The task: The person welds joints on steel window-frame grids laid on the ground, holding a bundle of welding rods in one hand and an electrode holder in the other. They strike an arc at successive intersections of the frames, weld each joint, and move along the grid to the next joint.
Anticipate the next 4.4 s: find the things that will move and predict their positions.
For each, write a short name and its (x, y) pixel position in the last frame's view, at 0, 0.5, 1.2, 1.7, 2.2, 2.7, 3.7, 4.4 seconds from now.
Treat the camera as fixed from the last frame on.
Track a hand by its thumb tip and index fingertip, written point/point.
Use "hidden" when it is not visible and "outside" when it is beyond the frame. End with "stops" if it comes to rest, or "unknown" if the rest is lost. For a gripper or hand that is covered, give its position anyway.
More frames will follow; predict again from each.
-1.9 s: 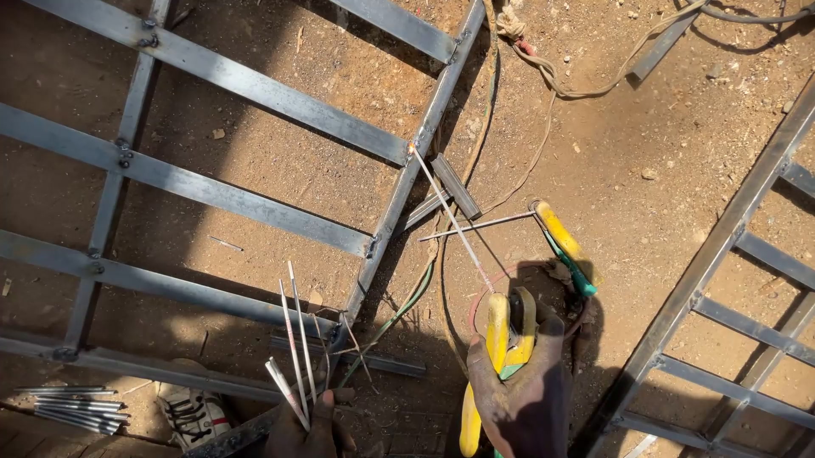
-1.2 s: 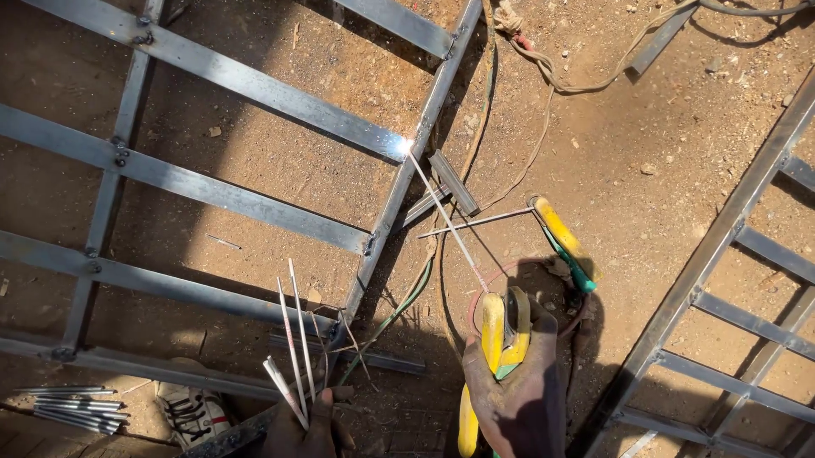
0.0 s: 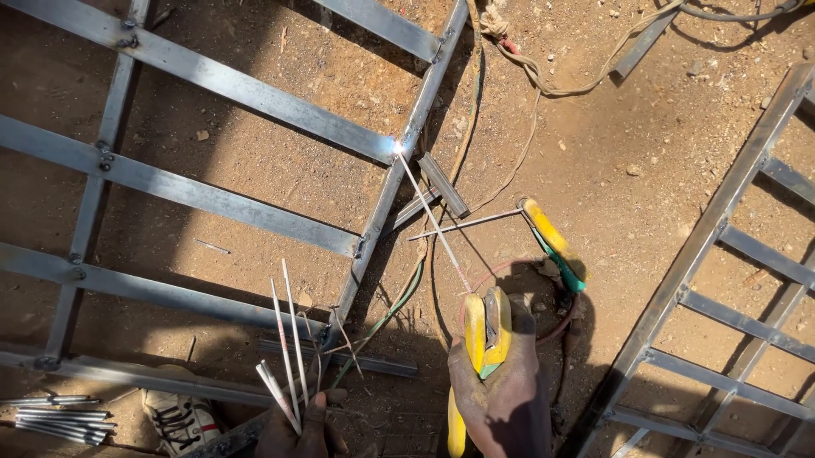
right hand: (457, 344)/(504, 286) (464, 344)/(501, 287) (465, 346)/(502, 293) (470, 342)/(497, 293) (470, 352)/(480, 303) (455, 344)/(485, 296) (456, 339)/(500, 295) (455, 342)/(492, 292)

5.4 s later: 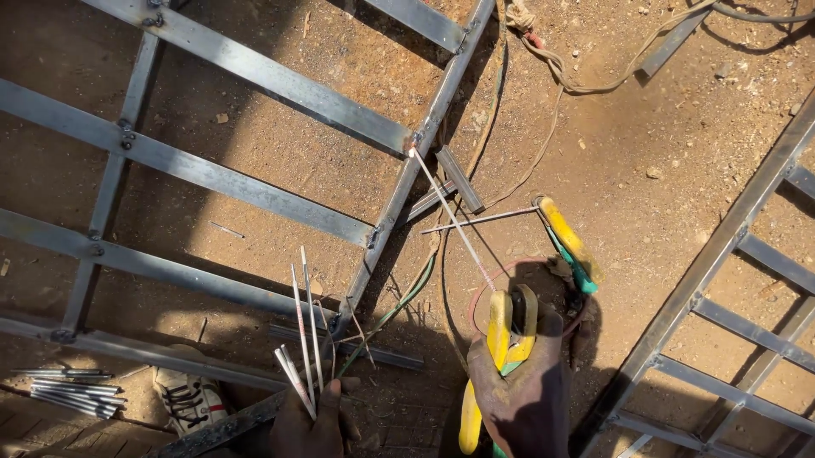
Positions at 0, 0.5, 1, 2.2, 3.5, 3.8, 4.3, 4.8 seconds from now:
yellow and green electrode holder with rod: hidden hidden (504, 340) hidden hidden hidden hidden (745, 136)
bundle of welding rods: (307, 377) (309, 376) (308, 374) hidden hidden hidden hidden (520, 238)

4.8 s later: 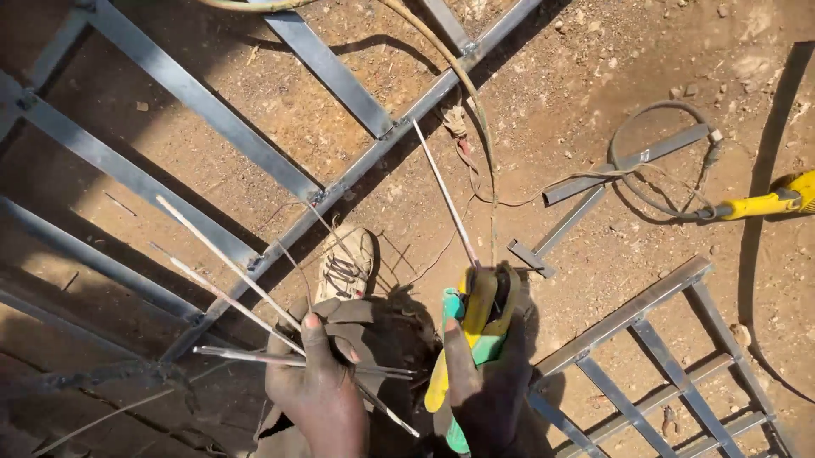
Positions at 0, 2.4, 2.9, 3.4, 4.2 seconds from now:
bundle of welding rods: (287, 341) (308, 330) stops
left hand: (309, 323)/(317, 326) (344, 317)/(342, 315) stops

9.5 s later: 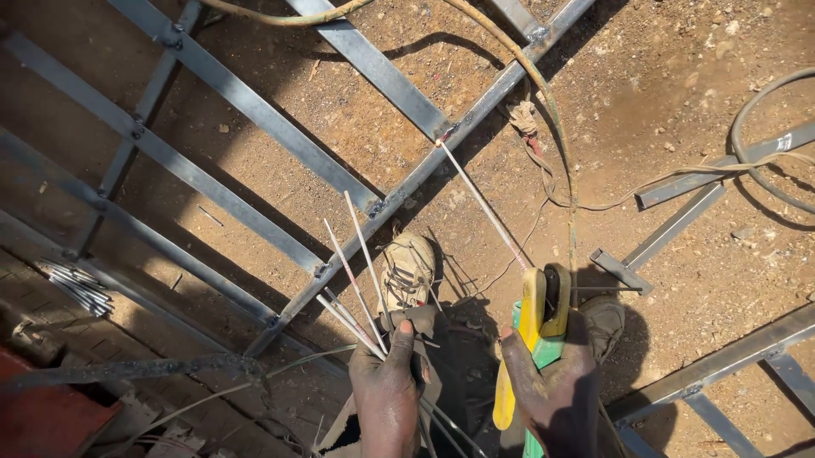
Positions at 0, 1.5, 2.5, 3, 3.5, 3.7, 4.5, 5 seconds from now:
yellow and green electrode holder with rod: (540, 328) hidden hidden hidden outside outside outside outside
bundle of welding rods: (373, 333) (414, 195) (638, 32) outside (506, 33) (522, 27) (567, 12) (576, 12)
left hand: (402, 326)/(399, 315) (469, 177)/(496, 181) (691, 7)/(694, 21) outside (542, 17)/(535, 27) (559, 13)/(560, 21) (610, 1)/(608, 8) (615, 4)/(613, 11)

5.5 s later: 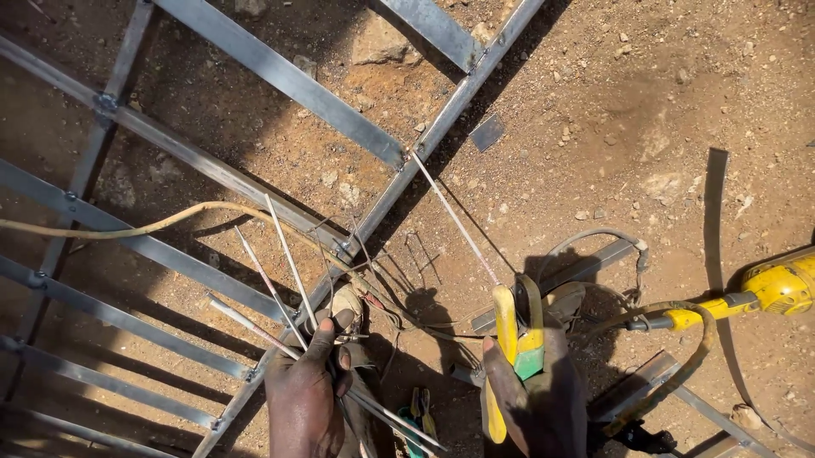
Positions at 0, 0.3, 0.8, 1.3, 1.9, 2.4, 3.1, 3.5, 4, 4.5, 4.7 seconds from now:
yellow and green electrode holder with rod: (520, 340) (517, 337) (513, 339) (510, 338) (509, 336) (507, 336) (502, 337) (507, 337) (505, 336) stops
left hand: (328, 318)/(338, 323) (328, 318)/(337, 318) (330, 317)/(336, 310) (332, 316)/(335, 310) (333, 315)/(344, 309) (334, 316)/(345, 311) (333, 316)/(344, 305) stops
right hand: (488, 345)/(517, 339) (488, 342)/(513, 332) (488, 345)/(514, 318) (484, 349)/(512, 308) (481, 346)/(511, 304) (483, 349)/(511, 312) (476, 345)/(506, 305) (480, 348)/(508, 302) (477, 345)/(506, 306) stops

